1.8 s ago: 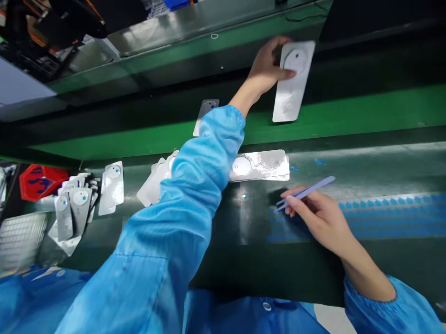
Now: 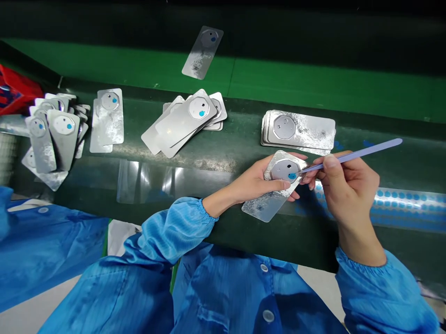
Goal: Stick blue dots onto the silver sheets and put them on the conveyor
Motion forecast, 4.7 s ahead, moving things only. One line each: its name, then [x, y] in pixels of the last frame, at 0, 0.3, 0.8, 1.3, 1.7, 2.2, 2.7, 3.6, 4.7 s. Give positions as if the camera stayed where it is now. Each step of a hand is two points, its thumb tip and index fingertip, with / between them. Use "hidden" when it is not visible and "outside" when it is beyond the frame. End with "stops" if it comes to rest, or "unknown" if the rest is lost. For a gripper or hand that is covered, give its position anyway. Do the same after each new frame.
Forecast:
purple tweezers: [352, 156] [352, 156] [351, 156] [338, 159] [325, 162] [326, 162] [319, 162] [345, 161] [291, 139]
silver sheet: [273, 186] [275, 185] [275, 185] [282, 180] [286, 183] [287, 185] [283, 186] [248, 42] [233, 24]
stack of silver sheets: [298, 131] [298, 131] [298, 131] [298, 131] [298, 131] [298, 131] [298, 131] [298, 131] [275, 145]
blue dot sticker: [292, 176] [292, 176] [292, 176] [290, 164] [291, 166] [292, 169] [293, 172] hidden hidden
left hand: [302, 190]/[307, 162] [302, 190]/[307, 161] [304, 189]/[308, 161] [300, 176]/[297, 144] [306, 177]/[303, 147] [306, 180]/[305, 148] [306, 181]/[302, 154] [267, 19]/outside [283, 130]/[289, 115]
right hand: [324, 158]/[314, 166] [323, 156]/[314, 165] [323, 157]/[314, 166] [311, 163]/[308, 157] [293, 168]/[292, 164] [294, 168]/[295, 175] [289, 172]/[293, 174] [337, 156]/[314, 158] [278, 147]/[275, 151]

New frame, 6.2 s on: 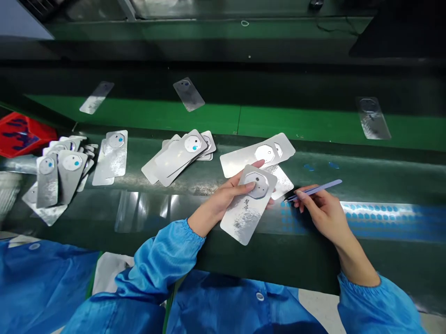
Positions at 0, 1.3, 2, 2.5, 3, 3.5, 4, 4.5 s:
purple tweezers: [314, 191] [311, 183] [312, 185] [313, 186] [310, 185] [296, 185] [292, 182] [327, 163]
silver sheet: [248, 204] [257, 210] [256, 210] [256, 210] [261, 208] [265, 207] [262, 205] [222, 105]
blue dot sticker: hidden [252, 199] [251, 201] [250, 201] [257, 193] [261, 192] [265, 192] hidden
left hand: [257, 186]/[264, 162] [281, 212]/[280, 188] [281, 211]/[280, 187] [283, 212]/[280, 187] [276, 202]/[273, 174] [279, 209]/[276, 172] [278, 203]/[273, 175] [240, 89]/[223, 69]
right hand: [297, 193]/[293, 196] [290, 182]/[289, 191] [291, 183]/[290, 191] [290, 184]/[290, 193] [284, 189]/[285, 182] [271, 193]/[275, 191] [273, 190]/[274, 186] [319, 164]/[306, 164]

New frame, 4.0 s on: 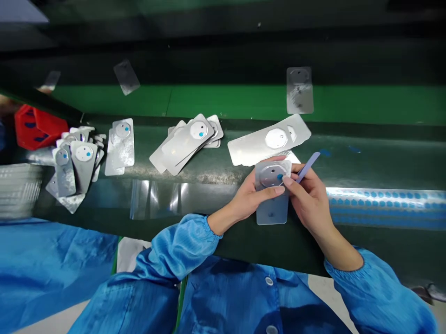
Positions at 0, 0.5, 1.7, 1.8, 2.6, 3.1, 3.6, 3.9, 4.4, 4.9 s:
purple tweezers: [307, 168] [346, 146] [322, 181] [339, 175] [342, 164] [341, 166] [315, 168] [321, 170] [318, 170] [324, 173]
silver sheet: [272, 192] [226, 85] [212, 80] stops
silver sheet: [300, 90] [300, 90] [260, 177] [265, 186] [276, 198] [276, 198] [284, 193] [287, 193] [285, 195] [277, 200]
blue dot sticker: [280, 177] hidden [224, 61] [224, 61] [224, 61] [224, 61] [224, 61] [224, 61] [224, 61] hidden
blue dot sticker: hidden hidden [314, 198] [321, 192] [295, 184] [294, 185] [296, 176] [296, 178] [297, 180] [290, 176]
left hand: [291, 190]/[285, 160] [248, 64]/[228, 40] [288, 166]/[284, 140] [291, 179]/[288, 148] [304, 198]/[305, 177] [307, 197]/[306, 178] [305, 186]/[299, 156] [307, 188]/[305, 159] [303, 193]/[303, 163] [281, 164]/[284, 171]
right hand: [285, 177]/[285, 173] [338, 147]/[321, 148] [311, 184]/[301, 192] [323, 177]/[310, 185] [317, 167]/[309, 175] [314, 170]/[308, 176] [297, 180]/[291, 172] [294, 178]/[292, 176] [294, 180]/[297, 184] [309, 180]/[298, 174]

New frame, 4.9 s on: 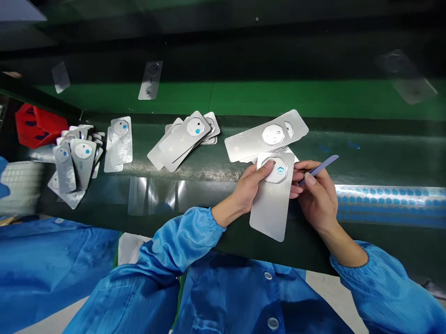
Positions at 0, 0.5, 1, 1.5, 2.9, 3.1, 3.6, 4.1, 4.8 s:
purple tweezers: [319, 169] [319, 181] [315, 187] [333, 163] [356, 163] [334, 160] [334, 160] [324, 163] [313, 166]
silver sheet: [272, 197] [280, 201] [279, 203] [236, 77] [202, 81] stops
silver sheet: hidden hidden hidden hidden [267, 189] [270, 193] [270, 193] [275, 188] [279, 193]
blue dot sticker: [281, 171] [298, 182] hidden hidden [208, 68] stops
blue dot sticker: hidden hidden hidden hidden [299, 185] [284, 181] [284, 181] [283, 172] hidden
left hand: [275, 160]/[281, 167] [288, 167]/[280, 182] [296, 180]/[287, 182] [241, 47]/[234, 38] [290, 183]/[288, 162] [294, 192]/[295, 170] [296, 192]/[295, 173] [294, 183]/[293, 153] [298, 187]/[297, 157]
right hand: [304, 176]/[294, 170] [294, 176]/[297, 194] [283, 185]/[290, 196] [324, 161]/[311, 155] [338, 164]/[324, 173] [312, 160]/[305, 169] [309, 161]/[306, 170] unknown

